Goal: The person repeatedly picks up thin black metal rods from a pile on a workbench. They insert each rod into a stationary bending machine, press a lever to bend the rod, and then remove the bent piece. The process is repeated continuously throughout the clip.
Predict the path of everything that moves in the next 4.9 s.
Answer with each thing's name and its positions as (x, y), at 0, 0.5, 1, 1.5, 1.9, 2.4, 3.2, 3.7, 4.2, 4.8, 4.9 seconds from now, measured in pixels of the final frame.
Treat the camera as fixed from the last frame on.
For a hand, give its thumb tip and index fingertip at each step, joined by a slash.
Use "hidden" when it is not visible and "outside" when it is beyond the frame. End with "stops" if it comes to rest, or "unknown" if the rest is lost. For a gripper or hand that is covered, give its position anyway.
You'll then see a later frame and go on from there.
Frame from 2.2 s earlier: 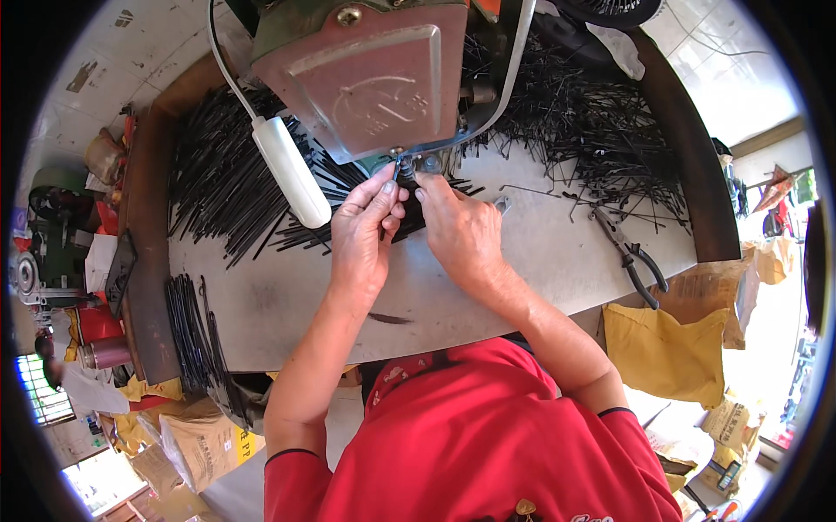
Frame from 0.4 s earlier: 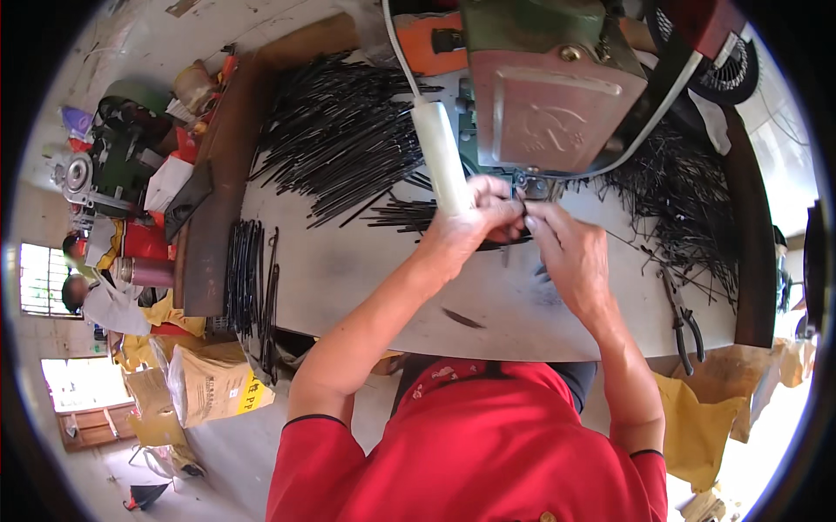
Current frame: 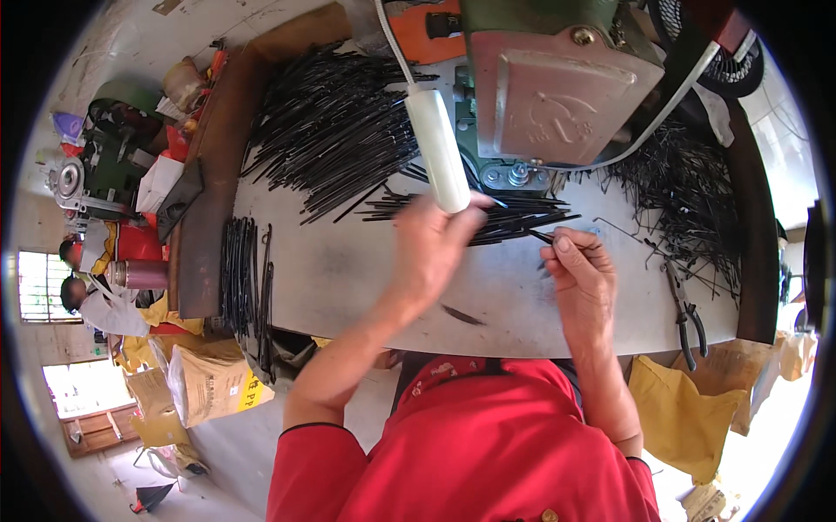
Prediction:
short black metal rod: (543, 238) (497, 301) (565, 270) (529, 218) (532, 218) (530, 216) (529, 214) (530, 214) stops
long black metal rod: hidden hidden hidden (473, 247) (475, 245) (479, 244) (487, 244) (489, 244) (469, 243) (471, 245) (496, 255)
left hand: (475, 217)/(475, 203) (388, 171)/(385, 167) (378, 160)/(377, 155) (501, 183)/(501, 169) (502, 180)/(503, 168) (500, 180)/(501, 166) (505, 184)/(503, 166) (506, 185)/(503, 167) (500, 178)/(500, 167) (505, 188)/(497, 186) (508, 208)/(501, 201)
right hand: (561, 245)/(560, 233) (518, 319)/(498, 281) (558, 254)/(544, 249) (530, 194)/(516, 191) (531, 195)/(520, 193) (530, 199)/(521, 197) (527, 195)/(519, 190) (527, 199)/(519, 196) (528, 195)/(527, 200) (532, 189)/(524, 200) (528, 189)/(519, 198)

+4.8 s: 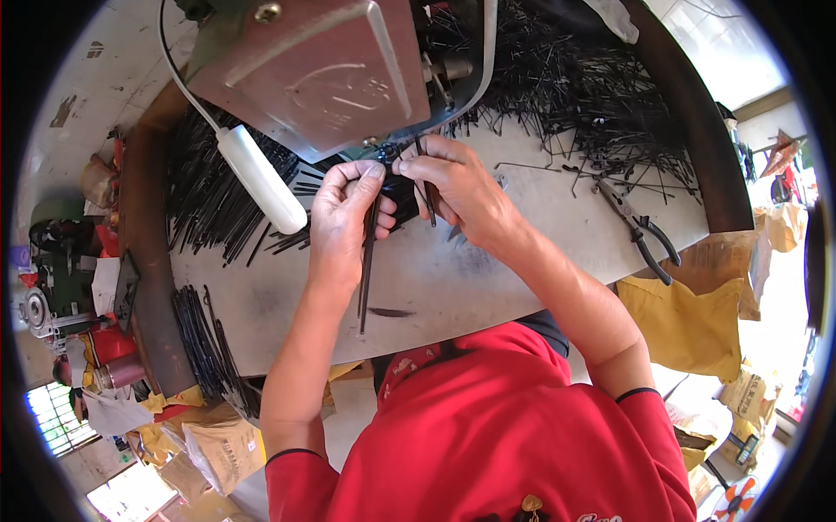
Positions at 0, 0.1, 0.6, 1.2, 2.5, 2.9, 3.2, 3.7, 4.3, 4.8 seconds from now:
short black metal rod: (426, 184) (421, 184) (396, 200) (428, 147) (438, 143) (409, 139) (310, 219) (364, 179) stops
long black metal rod: (370, 243) (396, 243) (405, 257) (360, 163) (365, 154) (362, 148) (327, 258) (388, 242) (386, 242) (373, 241)
thin black hooked wire: hidden hidden hidden hidden hidden hidden (571, 171) (424, 187) (447, 246) (457, 238)
left hand: (382, 174)/(378, 174) (389, 194)/(387, 188) (407, 242)/(403, 216) (335, 175)/(325, 166) (345, 163)/(336, 159) (321, 161)/(322, 156) (285, 176)/(299, 167) (378, 173)/(377, 168) (386, 164)/(384, 154) (381, 160)/(380, 154)
right hand: (407, 164)/(407, 178) (403, 167)/(402, 178) (397, 207)/(402, 190) (452, 138)/(440, 142) (457, 122)/(440, 131) (454, 127)/(442, 136) (586, 180)/(580, 173) (445, 192)/(447, 187) (406, 159)/(403, 169) (402, 155)/(399, 164)

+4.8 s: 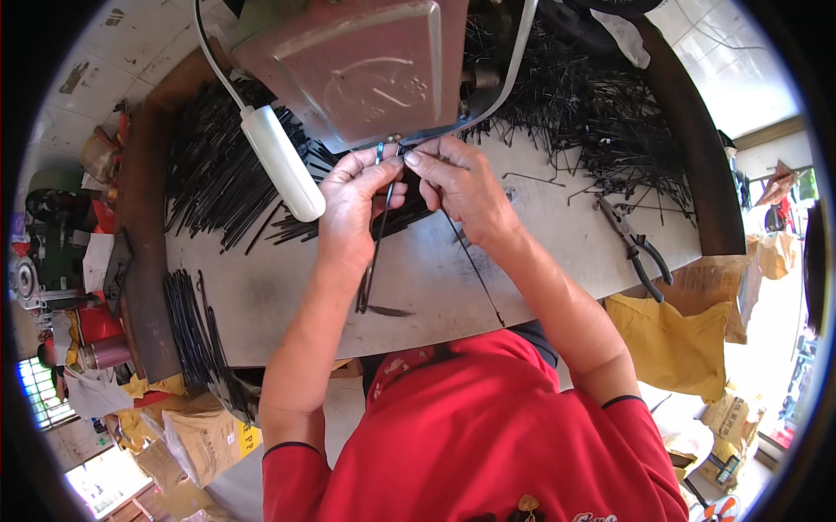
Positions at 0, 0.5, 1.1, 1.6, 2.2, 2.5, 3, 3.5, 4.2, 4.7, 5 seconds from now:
short black metal rod: (379, 172) (391, 208) (388, 205) (390, 197) (389, 200) (389, 199) (392, 197) (393, 194) (390, 200) (394, 195) (395, 195)
long black metal rod: (378, 239) (420, 248) (419, 245) (424, 234) (424, 237) (424, 236) (429, 234) (429, 231) (426, 234) (434, 232) (438, 233)
left hand: (393, 160)/(391, 154) (403, 179)/(392, 182) (404, 177)/(389, 182) (404, 165)/(384, 169) stops
right hand: (415, 157)/(410, 166) (431, 175)/(421, 188) (432, 181)/(421, 191) (427, 167)/(415, 176) (429, 165)/(415, 175) (430, 164)/(416, 174) (427, 169)/(415, 181) (426, 170)/(413, 178) (422, 174)/(408, 179) (424, 169)/(409, 173) (425, 165)/(409, 173)

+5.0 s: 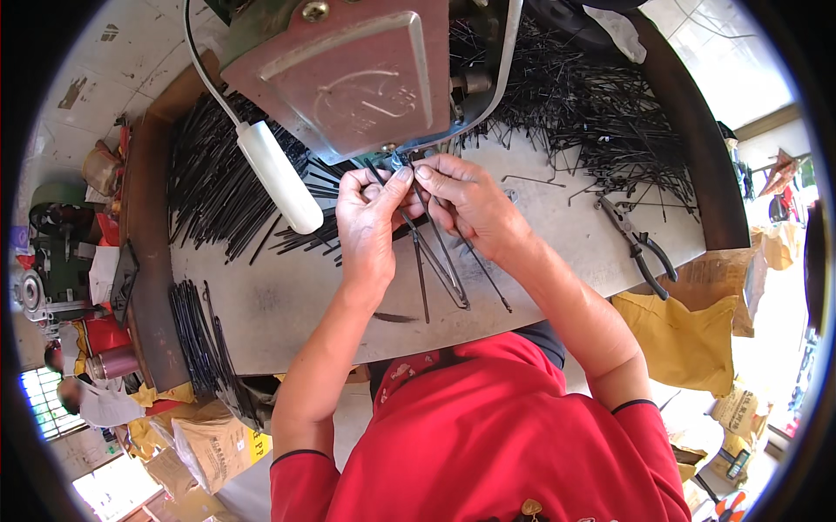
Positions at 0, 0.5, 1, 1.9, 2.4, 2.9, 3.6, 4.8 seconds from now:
small metal thread snips: (508, 196) (508, 196) (508, 196) (508, 196) (489, 226) (511, 207) (523, 189) (523, 189)
short black metal rod: (395, 201) (382, 199) (378, 210) hidden hidden hidden hidden hidden
long black metal rod: (439, 238) (433, 242) (425, 254) (390, 244) (410, 258) (415, 239) hidden hidden
thin black hooked wire: (532, 179) (532, 179) (532, 179) (528, 194) (505, 217) (493, 216) (474, 215) hidden
left hand: (404, 173)/(387, 179) (413, 182)/(396, 185) (404, 187)/(386, 187) (373, 267)/(374, 250) (386, 277)/(386, 265) (403, 272)/(405, 261) (393, 241)/(389, 230) (386, 176)/(389, 158)
right hand: (423, 170)/(408, 179) (428, 175)/(413, 181) (420, 176)/(404, 181) (550, 195)/(552, 190) (517, 205)/(509, 198) (539, 212)/(536, 206) (483, 224)/(479, 216) (432, 193)/(426, 170)

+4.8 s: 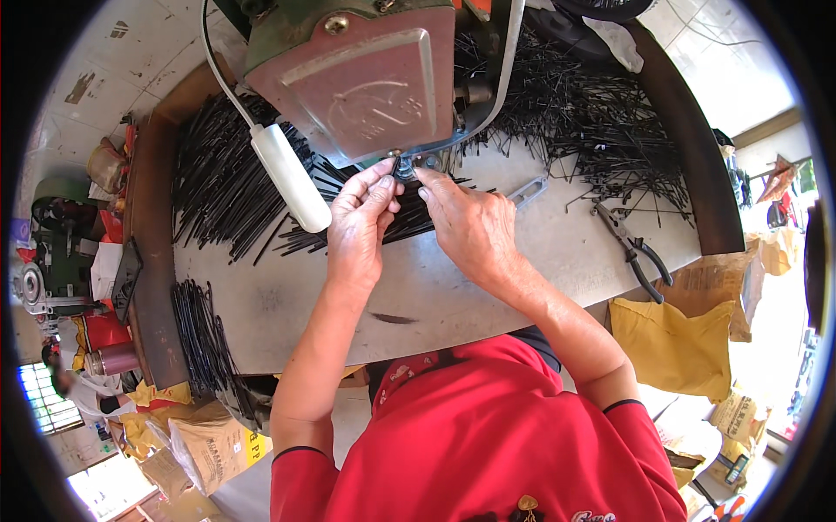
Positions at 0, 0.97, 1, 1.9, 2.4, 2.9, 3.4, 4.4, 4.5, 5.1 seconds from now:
right hand: (434, 198)/(429, 176) (431, 197)/(424, 173) (431, 197)/(424, 173) (426, 197)/(424, 181) (437, 183)/(430, 176) (437, 184)/(429, 176) (427, 191)/(422, 183) (434, 177)/(435, 171) (434, 162)/(430, 165) (417, 194)/(420, 199)

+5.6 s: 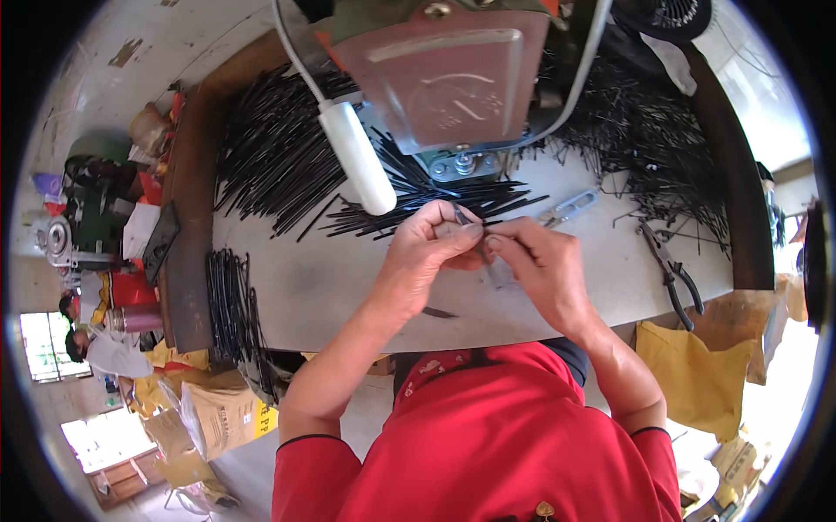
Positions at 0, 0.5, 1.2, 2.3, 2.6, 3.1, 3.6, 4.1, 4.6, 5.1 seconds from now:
short black metal rod: (470, 227) hidden hidden (484, 204) (481, 204) (480, 202) (484, 200) (494, 198) (464, 200) (499, 162)
long black metal rod: hidden hidden hidden (437, 237) (449, 236) (451, 236) (454, 238) (424, 242) (459, 253) (427, 169)
left hand: (475, 223)/(473, 223) (374, 183)/(372, 171) (323, 151)/(320, 137) (454, 175)/(452, 160) (458, 177)/(454, 158) (458, 177)/(454, 157) (456, 178)/(452, 160) (449, 174)/(444, 171) (467, 240)/(461, 210) (404, 177)/(393, 167)
right hand: (497, 247)/(495, 230) (510, 269)/(505, 244) (521, 194)/(524, 192) (479, 184)/(472, 181) (475, 188)/(472, 185) (474, 186)/(471, 182) (479, 185)/(472, 180) (480, 173)/(477, 186) (462, 205)/(470, 195) (526, 153)/(505, 159)

